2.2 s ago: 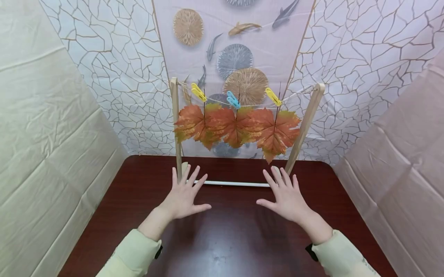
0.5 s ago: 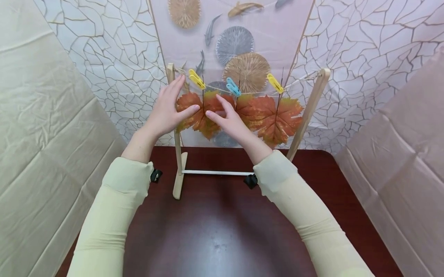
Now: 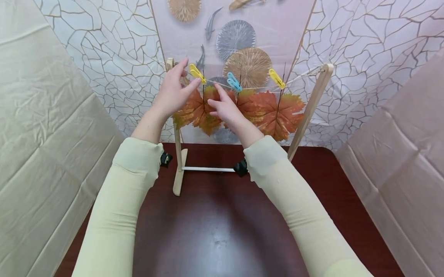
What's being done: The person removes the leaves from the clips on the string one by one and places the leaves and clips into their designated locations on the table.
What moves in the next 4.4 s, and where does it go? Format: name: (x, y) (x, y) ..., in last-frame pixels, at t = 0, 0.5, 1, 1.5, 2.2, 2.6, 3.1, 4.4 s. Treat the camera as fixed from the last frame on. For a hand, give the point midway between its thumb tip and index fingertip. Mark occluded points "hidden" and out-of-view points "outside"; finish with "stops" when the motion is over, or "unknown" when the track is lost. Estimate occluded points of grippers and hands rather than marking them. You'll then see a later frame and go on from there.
yellow clothespin: (197, 74) (197, 78) (195, 80) (195, 79) (195, 80) (189, 66) (176, 78) (158, 125)
orange maple leaf: (198, 112) (191, 117) (192, 125) (193, 125) (193, 124) (193, 127) (201, 136) (243, 165)
left hand: (199, 68) (202, 69) (200, 69) (200, 69) (198, 68) (186, 56) (174, 69) (161, 124)
right hand: (216, 91) (203, 96) (202, 101) (202, 98) (203, 95) (205, 98) (210, 107) (254, 132)

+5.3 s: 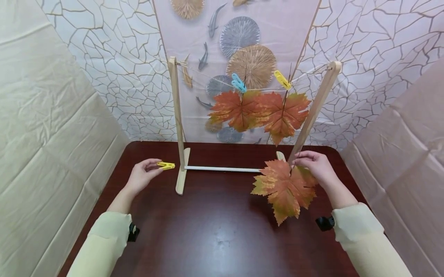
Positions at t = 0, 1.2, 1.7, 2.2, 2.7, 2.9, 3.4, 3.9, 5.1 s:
yellow clothespin: (166, 165) (165, 195) stops
orange maple leaf: (285, 189) (303, 206) (301, 214) stops
left hand: (168, 165) (167, 195) (164, 197) (164, 186) (171, 166) (175, 155) (185, 128) (196, 112) (228, 79)
right hand: (298, 157) (317, 184) (322, 186) (318, 173) (311, 157) (306, 150) (292, 135) (282, 122) (258, 99)

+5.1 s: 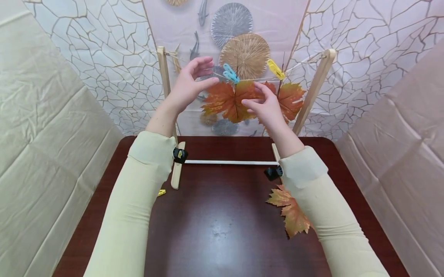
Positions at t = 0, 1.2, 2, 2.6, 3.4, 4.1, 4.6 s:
blue clothespin: (231, 74) (231, 76) (232, 81) (221, 65) (198, 93) (177, 112) (171, 128)
orange maple leaf: (230, 102) (226, 106) (227, 113) (230, 119) (232, 132) (240, 144) (255, 155)
left hand: (220, 71) (237, 73) (234, 75) (219, 62) (197, 90) (179, 112) (173, 127)
right hand: (252, 91) (239, 89) (238, 92) (239, 99) (240, 103) (249, 115) (264, 129)

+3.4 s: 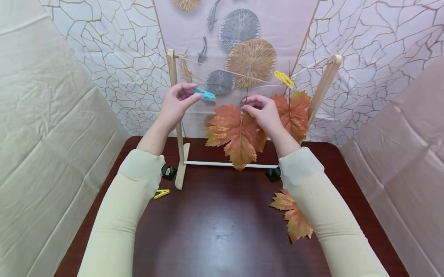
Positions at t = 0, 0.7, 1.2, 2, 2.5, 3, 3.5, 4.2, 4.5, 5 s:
blue clothespin: (205, 95) (184, 113) (178, 128) (169, 147) (164, 160) (163, 172) (164, 179) stops
orange maple leaf: (237, 134) (245, 146) (260, 157) (287, 175) (301, 191) (307, 199) (308, 201) (310, 206) (304, 208) (304, 208)
left hand: (205, 92) (186, 113) (180, 128) (170, 148) (165, 160) (164, 173) (164, 181) (161, 179) (161, 171) (162, 158)
right hand: (246, 106) (254, 118) (270, 131) (297, 150) (310, 164) (316, 174) (318, 178) (328, 181) (327, 180) (325, 173)

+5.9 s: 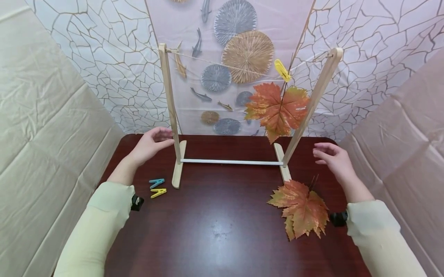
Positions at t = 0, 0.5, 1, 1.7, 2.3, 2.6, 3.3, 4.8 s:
yellow clothespin: (282, 70) (282, 70) (282, 70) (282, 70) (282, 70) (285, 72) (282, 67) (234, 84)
orange maple leaf: (278, 109) (278, 109) (278, 109) (278, 109) (278, 109) (273, 114) (278, 114) (298, 133)
left hand: (179, 137) (194, 119) (214, 98) (258, 60) (283, 59) (291, 66) (286, 60) (237, 82)
right hand: (317, 148) (312, 130) (311, 107) (296, 87) (286, 89) (286, 91) (288, 90) (308, 109)

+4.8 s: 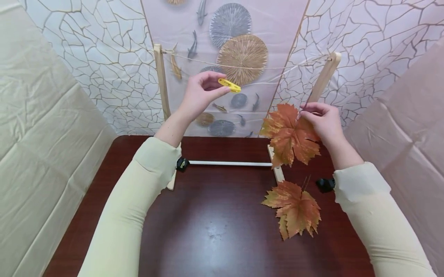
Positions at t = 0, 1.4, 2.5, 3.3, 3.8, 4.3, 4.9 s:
yellow clothespin: (230, 85) (174, 138) (142, 166) (144, 176) stops
orange maple leaf: (291, 134) (318, 167) (323, 197) (322, 207) (315, 213) stops
left hand: (232, 84) (177, 137) (145, 164) (146, 177) (144, 176) (144, 165) (153, 154)
right hand: (301, 110) (327, 145) (327, 173) (324, 181) (330, 181) (329, 177) (326, 161)

